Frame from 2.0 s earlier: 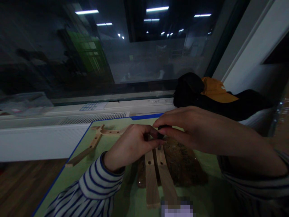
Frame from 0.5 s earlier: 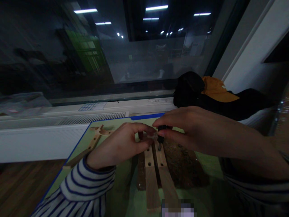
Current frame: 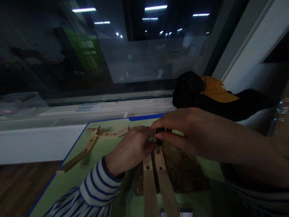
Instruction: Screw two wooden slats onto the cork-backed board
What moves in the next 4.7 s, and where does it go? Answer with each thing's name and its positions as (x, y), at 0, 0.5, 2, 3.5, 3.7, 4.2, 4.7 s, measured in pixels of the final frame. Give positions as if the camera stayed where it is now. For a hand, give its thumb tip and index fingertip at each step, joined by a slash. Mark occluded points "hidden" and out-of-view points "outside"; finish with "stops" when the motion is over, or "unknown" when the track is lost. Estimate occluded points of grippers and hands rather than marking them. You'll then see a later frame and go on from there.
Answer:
left hand: (153, 141)/(158, 136) (153, 138)/(156, 140) (151, 144)/(154, 139) (161, 142)/(157, 144) stops
right hand: (159, 137)/(155, 135) (158, 137)/(154, 135) (160, 136)/(155, 134) (159, 136)/(150, 131) (160, 135)/(154, 135) stops

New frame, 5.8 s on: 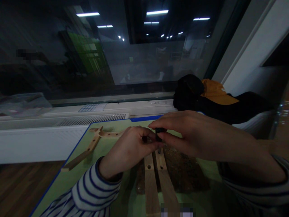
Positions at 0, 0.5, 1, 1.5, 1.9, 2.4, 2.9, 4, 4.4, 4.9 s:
right hand: (160, 136)/(150, 132) (160, 138)/(155, 137) (159, 136)/(151, 131) (158, 138)/(156, 138) (157, 137)/(155, 138) (159, 138)/(150, 133) (158, 138)/(155, 138) (159, 138)/(152, 137) (160, 139)/(157, 140) (158, 136)/(155, 134)

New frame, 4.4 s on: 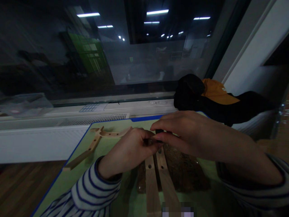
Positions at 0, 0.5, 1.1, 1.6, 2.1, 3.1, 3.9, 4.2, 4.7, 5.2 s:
left hand: (159, 144)/(156, 149) (159, 142)/(155, 146) (159, 145)/(155, 150) (159, 144)/(156, 147) (160, 143)/(155, 147) (166, 145)/(159, 146) (165, 144)/(159, 146) (165, 144)/(160, 145) (163, 142)/(160, 145) (162, 143)/(160, 143)
right hand: (160, 138)/(158, 140) (159, 136)/(156, 134) (159, 139)/(156, 139) (158, 138)/(156, 137) (160, 139)/(151, 136) outside/(196, 208) (191, 195)/(195, 192) (181, 126)/(172, 114) (164, 129)/(155, 127) (163, 132)/(152, 128)

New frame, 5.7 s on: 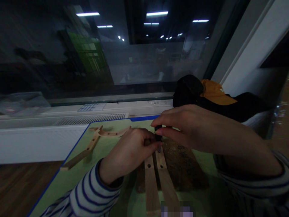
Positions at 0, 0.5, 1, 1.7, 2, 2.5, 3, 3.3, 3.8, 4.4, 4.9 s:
right hand: (161, 132)/(152, 128) (161, 131)/(149, 128) (161, 132)/(152, 132) (162, 133)/(153, 135) (162, 133)/(153, 134) (162, 132)/(153, 131) (161, 132)/(154, 133) (162, 132)/(151, 129) (163, 132)/(155, 132) stops

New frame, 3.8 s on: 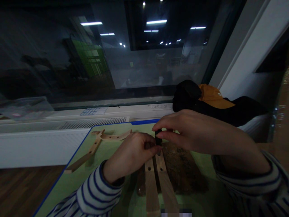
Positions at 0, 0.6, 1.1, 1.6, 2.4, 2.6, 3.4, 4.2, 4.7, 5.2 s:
left hand: (160, 147)/(157, 152) (161, 146)/(157, 148) (159, 146)/(158, 149) (161, 145)/(156, 147) (159, 146)/(159, 149) (160, 145)/(158, 146) (159, 146)/(157, 152) (159, 148)/(157, 151) (158, 147)/(156, 149) (157, 146)/(158, 149)
right hand: (161, 135)/(154, 136) (162, 137)/(153, 134) (160, 136)/(152, 135) (160, 137)/(153, 135) (159, 135)/(155, 136) (159, 136)/(154, 137) (159, 137)/(153, 137) (158, 137)/(150, 139) (158, 138)/(152, 138) (158, 138)/(148, 138)

